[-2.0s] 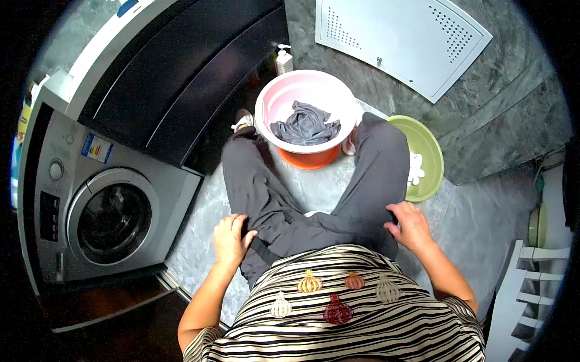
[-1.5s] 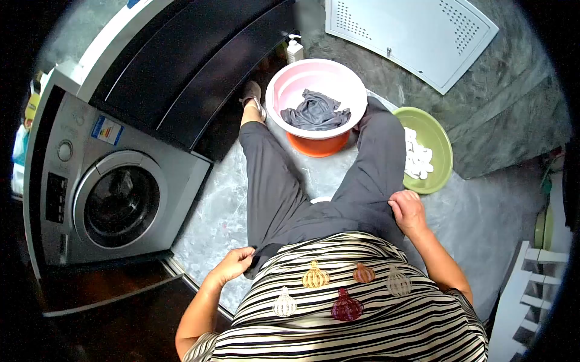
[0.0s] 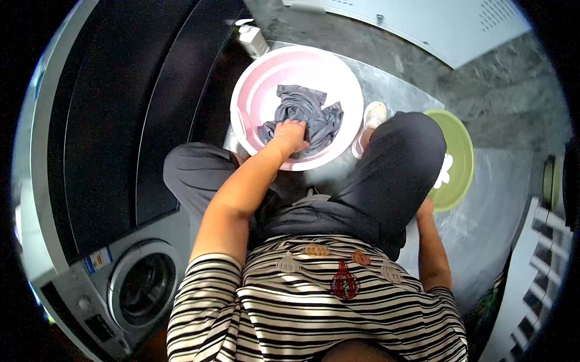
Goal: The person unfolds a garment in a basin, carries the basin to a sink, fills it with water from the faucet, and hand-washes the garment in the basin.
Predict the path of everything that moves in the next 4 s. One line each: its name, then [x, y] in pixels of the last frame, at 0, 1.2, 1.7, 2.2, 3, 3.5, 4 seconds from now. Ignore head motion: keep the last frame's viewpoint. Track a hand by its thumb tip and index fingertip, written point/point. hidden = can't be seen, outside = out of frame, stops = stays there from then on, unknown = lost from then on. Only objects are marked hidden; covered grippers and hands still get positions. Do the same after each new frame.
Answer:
dark grey satin garment: [302, 119] [305, 98] [280, 87] [302, 56] [284, 53] [293, 60] [283, 62]
left hand: [306, 146]/[300, 133] [268, 90]/[272, 69] [226, 46]/[256, 37] [239, 71]/[252, 64] [196, 62]/[207, 60] [211, 68]/[212, 74] [178, 73]/[187, 68]
right hand: [413, 197]/[417, 194] [286, 47]/[281, 56] [299, 45]/[294, 54] [345, 3]/outside [358, 5]/outside [371, 3]/outside [368, 3]/outside

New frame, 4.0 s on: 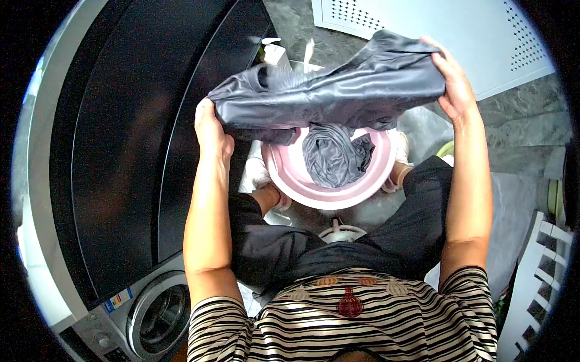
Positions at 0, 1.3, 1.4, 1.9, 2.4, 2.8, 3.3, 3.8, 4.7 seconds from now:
dark grey satin garment: [331, 98] [322, 133] [315, 131] [324, 126] [331, 126] [335, 127] [335, 132] [348, 142] [362, 150]
white pump bottle: [275, 56] [275, 56] [271, 59] [312, 60] [348, 64] [348, 64] [349, 65] stops
left hand: [209, 99]/[219, 93] [332, 188]/[331, 183] [325, 179]/[325, 175] [324, 171]/[321, 160] [332, 176]/[331, 165] [331, 178]/[329, 167] [324, 176]/[321, 167] [309, 142]/[302, 135] [308, 98]/[317, 101]
right hand: [435, 52]/[421, 42] [277, 40]/[280, 33] [267, 39]/[274, 35] [317, 42]/[316, 47] [357, 55]/[352, 60] [356, 56]/[354, 62] [356, 56]/[353, 67] [365, 47]/[367, 60] [341, 119]/[339, 122]

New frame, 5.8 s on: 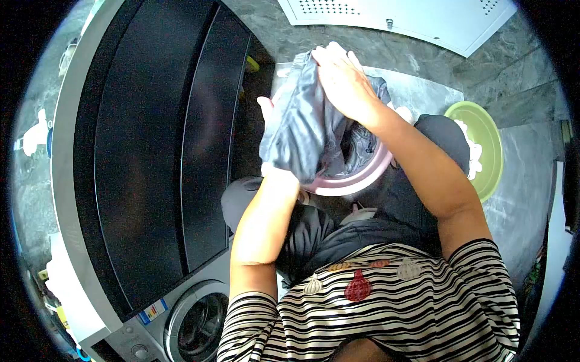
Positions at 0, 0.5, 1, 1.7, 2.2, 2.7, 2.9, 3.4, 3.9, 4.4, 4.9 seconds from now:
dark grey satin garment: [313, 122] [309, 129] [313, 128] [319, 127] [306, 134] [304, 133] [292, 130] [323, 120] [309, 124] [296, 131] [313, 121]
left hand: [261, 94]/[300, 74] [320, 108]/[313, 83] [341, 99]/[335, 70] [294, 89]/[310, 78] [321, 123]/[310, 109] [312, 115]/[303, 99] [292, 110]/[285, 112] [330, 94]/[332, 72] [294, 102]/[303, 86] [302, 98]/[299, 90] [324, 120]/[318, 95]
right hand: [316, 75]/[312, 56] [312, 78]/[320, 48] [317, 72]/[327, 48] [309, 89]/[304, 76] [313, 97]/[304, 87] [300, 96]/[297, 80] [293, 139]/[301, 106] [324, 47]/[322, 55] [292, 154]/[278, 128] [300, 108]/[299, 82] [309, 62]/[308, 61]

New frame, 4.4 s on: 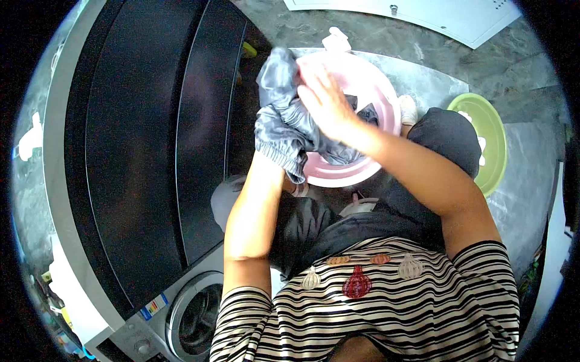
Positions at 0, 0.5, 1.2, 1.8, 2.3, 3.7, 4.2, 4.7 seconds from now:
pink plastic basin: [333, 119] [333, 119] [333, 119] [335, 116] [325, 145] [347, 107] hidden hidden
dark grey satin garment: [295, 120] [312, 109] [312, 127] [332, 131] [134, 115] stops
left hand: [298, 88]/[296, 79] [323, 110]/[316, 83] [317, 115]/[315, 94] [306, 150]/[300, 143] [232, 171]/[224, 149] [47, 147]/[51, 146] [41, 150]/[49, 147] unknown
right hand: [297, 98]/[296, 70] [306, 49]/[305, 48] [314, 80]/[311, 70] [393, 127]/[392, 128] [409, 143]/[405, 139] [424, 101]/[420, 99] unknown

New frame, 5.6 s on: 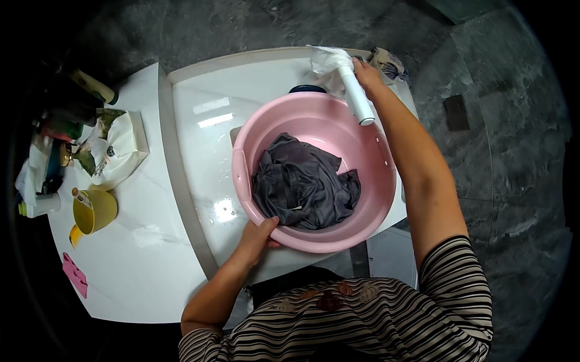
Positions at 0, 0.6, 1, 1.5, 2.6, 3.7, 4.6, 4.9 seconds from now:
right hand: [354, 60]/[355, 65] [335, 105]/[329, 116] [323, 111]/[324, 123] [320, 116]/[321, 125] [347, 224]/[342, 214] [377, 186]/[393, 167] [376, 185]/[392, 168] unknown

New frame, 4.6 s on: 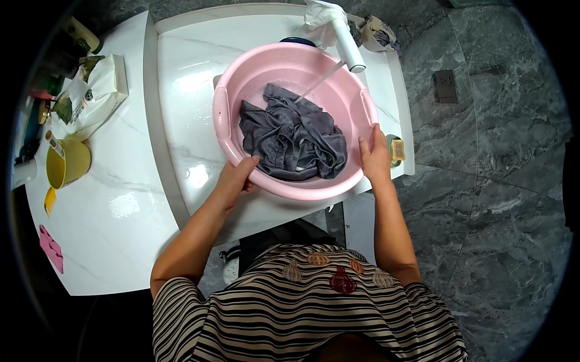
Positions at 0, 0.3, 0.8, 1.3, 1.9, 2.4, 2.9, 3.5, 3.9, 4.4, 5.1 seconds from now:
pink plastic basin: [295, 121] [295, 121] [297, 120] [301, 119] [295, 119] [307, 129] [321, 141] [330, 144] [331, 147] [332, 150] [332, 153]
left hand: [255, 157]/[254, 167] [255, 158]/[253, 166] [256, 158]/[255, 167] [254, 156]/[256, 164] [255, 159]/[258, 159] [251, 160]/[252, 163] [267, 165]/[263, 160] [267, 153]/[260, 135] [258, 164]/[253, 145] [258, 168]/[252, 150] [258, 173]/[250, 148]

